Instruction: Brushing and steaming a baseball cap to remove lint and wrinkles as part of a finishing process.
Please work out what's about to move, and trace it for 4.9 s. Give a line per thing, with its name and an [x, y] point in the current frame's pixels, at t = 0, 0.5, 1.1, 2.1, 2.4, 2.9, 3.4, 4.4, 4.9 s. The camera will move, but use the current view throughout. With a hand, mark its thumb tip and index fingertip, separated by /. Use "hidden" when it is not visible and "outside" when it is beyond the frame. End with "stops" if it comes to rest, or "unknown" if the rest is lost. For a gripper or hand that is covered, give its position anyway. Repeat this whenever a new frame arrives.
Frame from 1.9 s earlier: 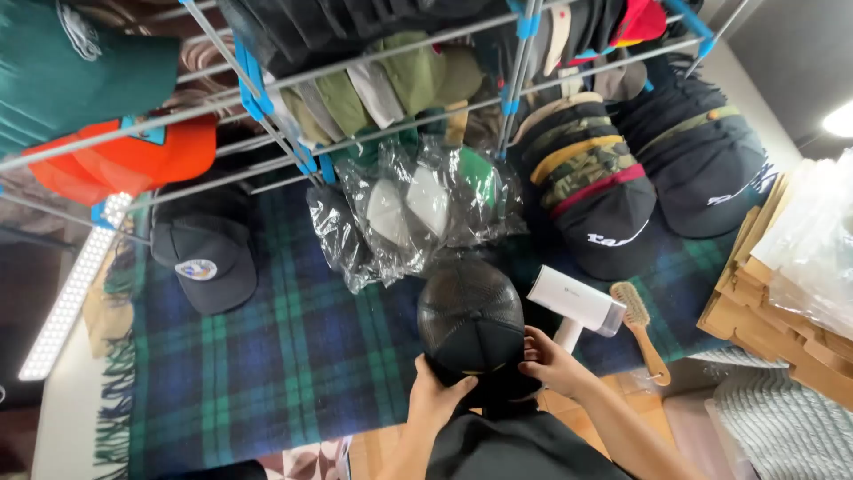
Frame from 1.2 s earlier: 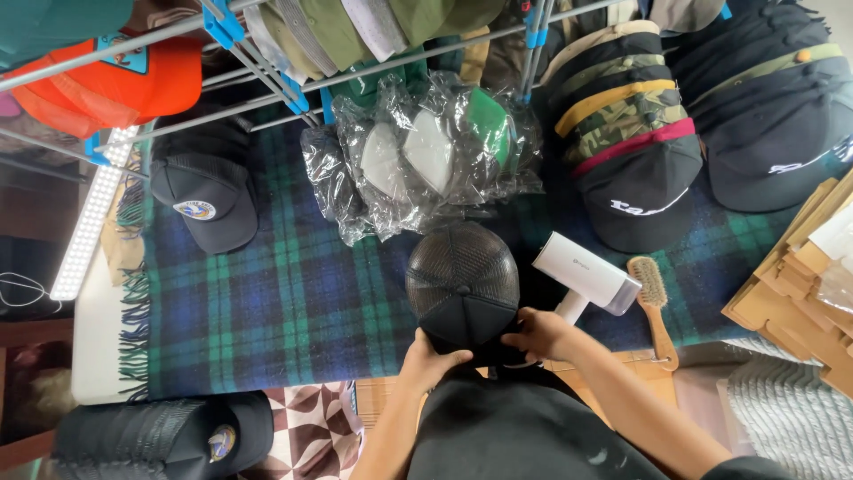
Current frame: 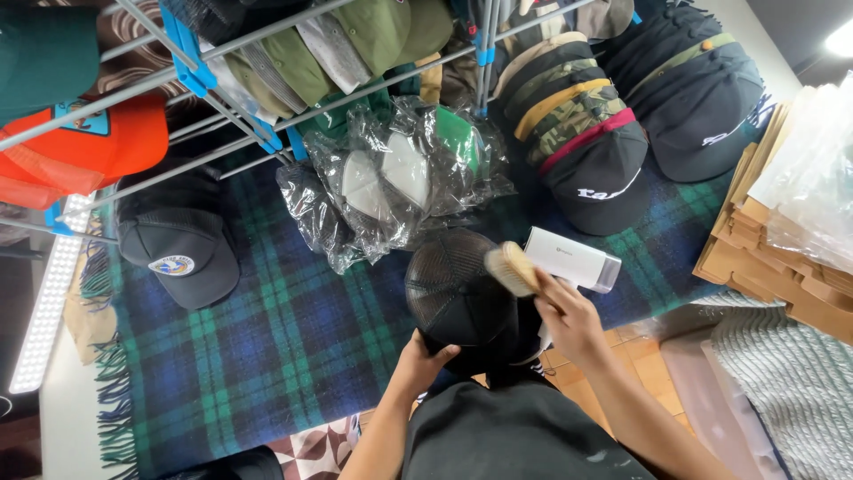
wooden bristle brush: [526, 281] [558, 224] [426, 244] [554, 375] [541, 317] [467, 222] [541, 333] [526, 292] [526, 293]
left hand: [456, 347]/[440, 329] [456, 345]/[438, 328] [449, 361]/[436, 348] [419, 293]/[411, 272] [453, 268]/[446, 248] [452, 267]/[445, 247] [489, 286]/[472, 256] [469, 316]/[481, 290] [474, 315]/[483, 292]
right hand: [541, 300]/[539, 270] [601, 230]/[575, 228] [462, 222]/[424, 239] [568, 385]/[556, 366] [561, 343]/[551, 312] [486, 227]/[473, 213] [554, 359]/[548, 329] [518, 314]/[538, 298] [518, 314]/[532, 291]

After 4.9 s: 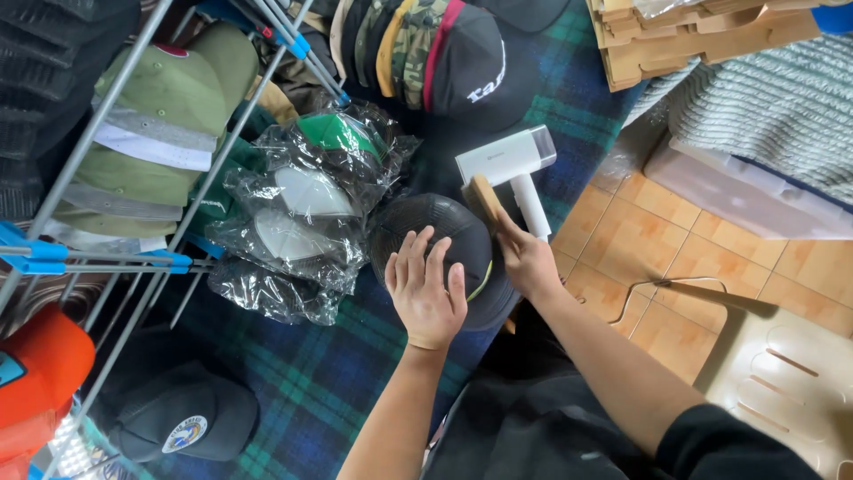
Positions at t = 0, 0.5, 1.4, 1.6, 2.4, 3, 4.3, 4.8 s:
wooden bristle brush: [494, 215] [574, 319] [350, 271] [343, 259] [389, 171] [351, 315] [364, 291] [366, 310]
left hand: [455, 265]/[448, 241] [452, 260]/[446, 244] [365, 294]/[339, 267] [353, 285]/[333, 257] [389, 174]/[392, 187] [362, 354]/[335, 302] [382, 318]/[366, 299] [387, 329]/[363, 313]
right hand: [502, 237]/[498, 209] [592, 351]/[584, 319] [439, 251]/[420, 215] [443, 253]/[425, 209] [451, 254]/[452, 184] [459, 251]/[450, 185] [375, 213]/[369, 205] [381, 210]/[371, 208]

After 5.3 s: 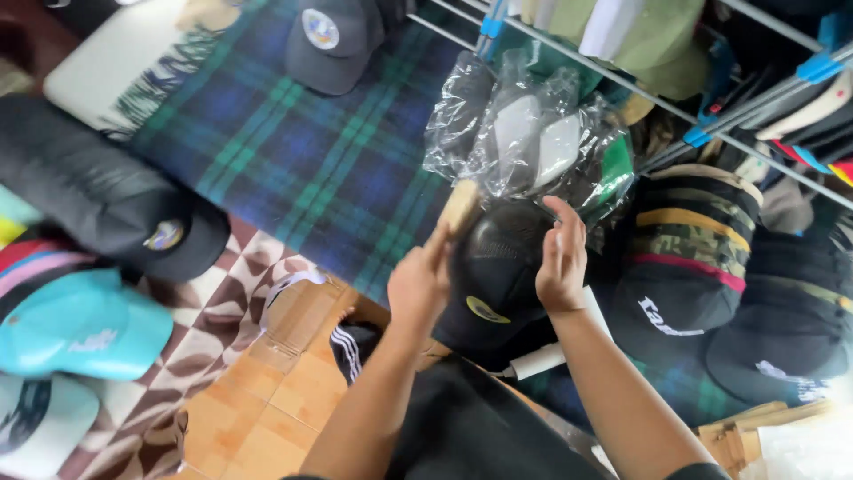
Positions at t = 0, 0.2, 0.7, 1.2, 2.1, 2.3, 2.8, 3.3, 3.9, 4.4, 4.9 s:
wooden bristle brush: [453, 219] [468, 315] [440, 290] [438, 292] [384, 336] [444, 316] [513, 318] [540, 253] [468, 218] [466, 354] [539, 369]
left hand: [450, 260]/[450, 230] [472, 361]/[461, 328] [446, 320]/[434, 288] [443, 322]/[429, 293] [391, 371]/[378, 348] [443, 348]/[435, 321] [503, 360]/[505, 331] [527, 297]/[526, 279] [460, 242]/[461, 216] [470, 392]/[465, 365] [523, 400]/[557, 376]
right hand: [560, 236]/[549, 204] [521, 247]/[501, 231] [512, 244]/[500, 229] [512, 243]/[501, 229] [517, 242]/[507, 231] [516, 242]/[509, 232] [567, 240]/[548, 213] [574, 237]/[585, 200] [538, 238]/[546, 212] [530, 240]/[531, 222] [529, 241]/[526, 223]

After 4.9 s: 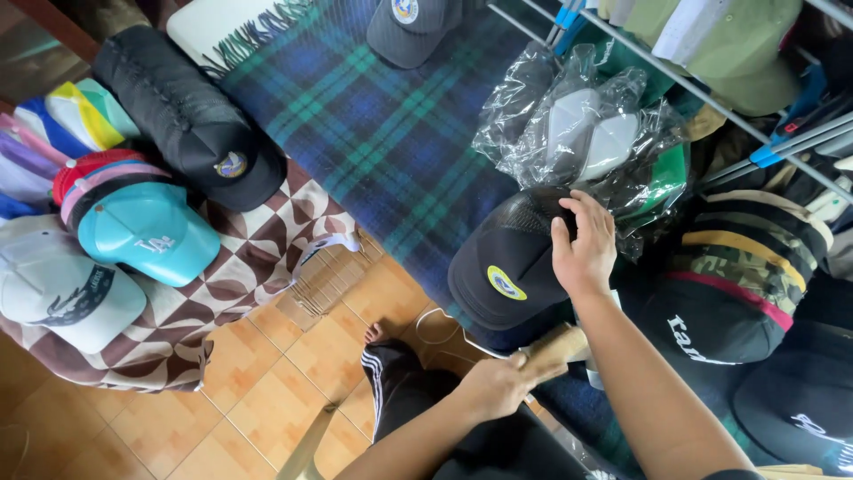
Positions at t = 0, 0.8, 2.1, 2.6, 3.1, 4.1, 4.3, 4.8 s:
wooden bristle brush: [545, 357] [462, 213] [661, 249] [654, 464] [668, 415] [655, 424] stops
white handheld steamer: [596, 345] [596, 345] [596, 345] [596, 345] [596, 345] [621, 356] [619, 337] [644, 237]
left hand: [523, 385]/[562, 366] [446, 244]/[446, 220] [617, 230]/[600, 234] [609, 451]/[629, 451] [611, 261]/[625, 255] [553, 285]/[577, 218] [540, 293]/[566, 223] [539, 290]/[562, 227]
right hand: [560, 220]/[560, 204] [575, 217]/[570, 207] [496, 323]/[499, 318] [617, 442]/[613, 432] [632, 398]/[675, 406] [576, 376]/[588, 376] [574, 371]/[591, 370] [597, 281]/[649, 279]

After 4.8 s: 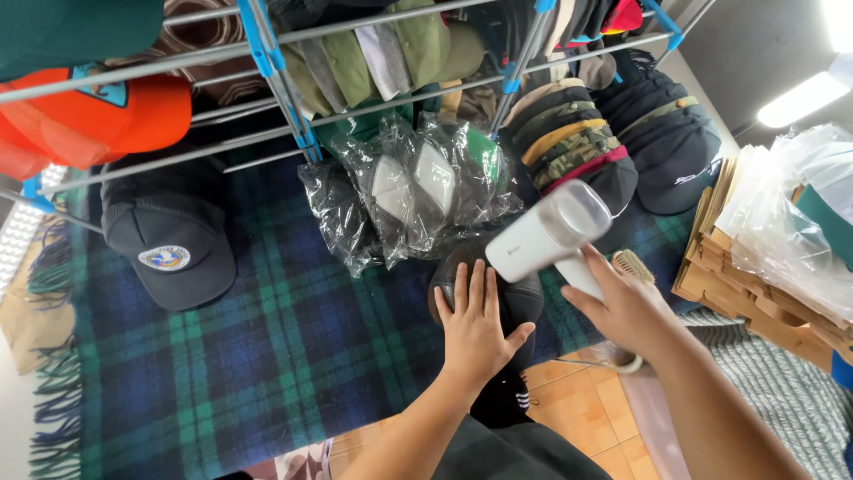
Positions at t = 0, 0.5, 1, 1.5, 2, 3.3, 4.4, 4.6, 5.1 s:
white handheld steamer: [553, 239] [525, 211] [565, 215] [576, 248] [585, 213] [597, 344] [568, 313] [567, 310] [527, 343]
left hand: [533, 326]/[490, 273] [533, 322]/[490, 270] [538, 315]/[488, 266] [534, 300]/[487, 263] [534, 296]/[485, 263] [467, 367]/[455, 376] stops
right hand: [565, 294]/[579, 249] [552, 255]/[552, 214] [587, 241]/[579, 230] [596, 273]/[580, 264] [612, 256]/[599, 220] [596, 385]/[581, 377] [567, 368]/[571, 361] [570, 365]/[576, 358] [538, 395]/[545, 382]

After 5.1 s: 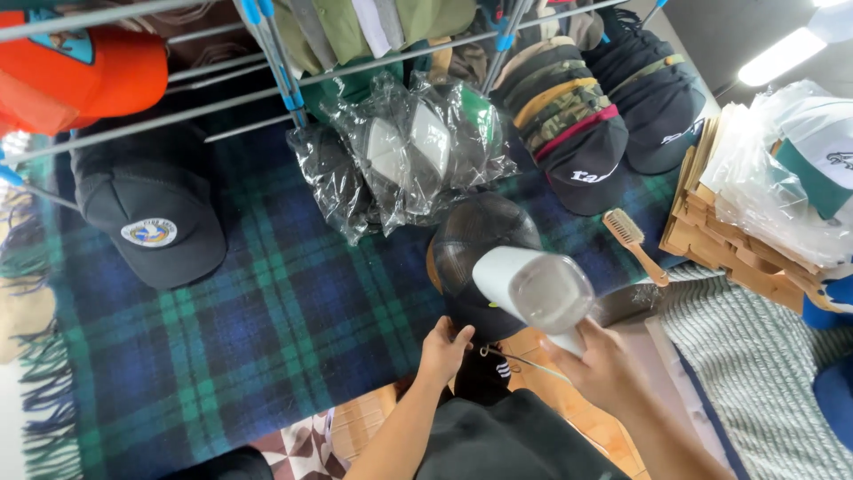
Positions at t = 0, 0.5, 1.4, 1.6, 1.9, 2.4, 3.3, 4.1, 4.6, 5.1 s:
white handheld steamer: [536, 293] [598, 289] [532, 365] [475, 368] [445, 354] [549, 356] [548, 362] [588, 253] [555, 169] [470, 189]
left hand: [470, 326]/[462, 335] [468, 328]/[461, 332] [473, 326]/[460, 336] [439, 313]/[451, 311] [419, 308]/[446, 314] [445, 305]/[466, 306] [458, 318]/[468, 319] [462, 320]/[455, 337] [457, 322]/[459, 329] [444, 320]/[449, 309]
right hand: [547, 344]/[551, 332] [587, 323]/[581, 324] [496, 406]/[497, 388] [460, 407]/[459, 389] [453, 381]/[456, 368] [516, 379]/[525, 371] [525, 407]/[529, 394] [583, 297]/[580, 289] [582, 205]/[572, 198] [523, 200]/[491, 173]

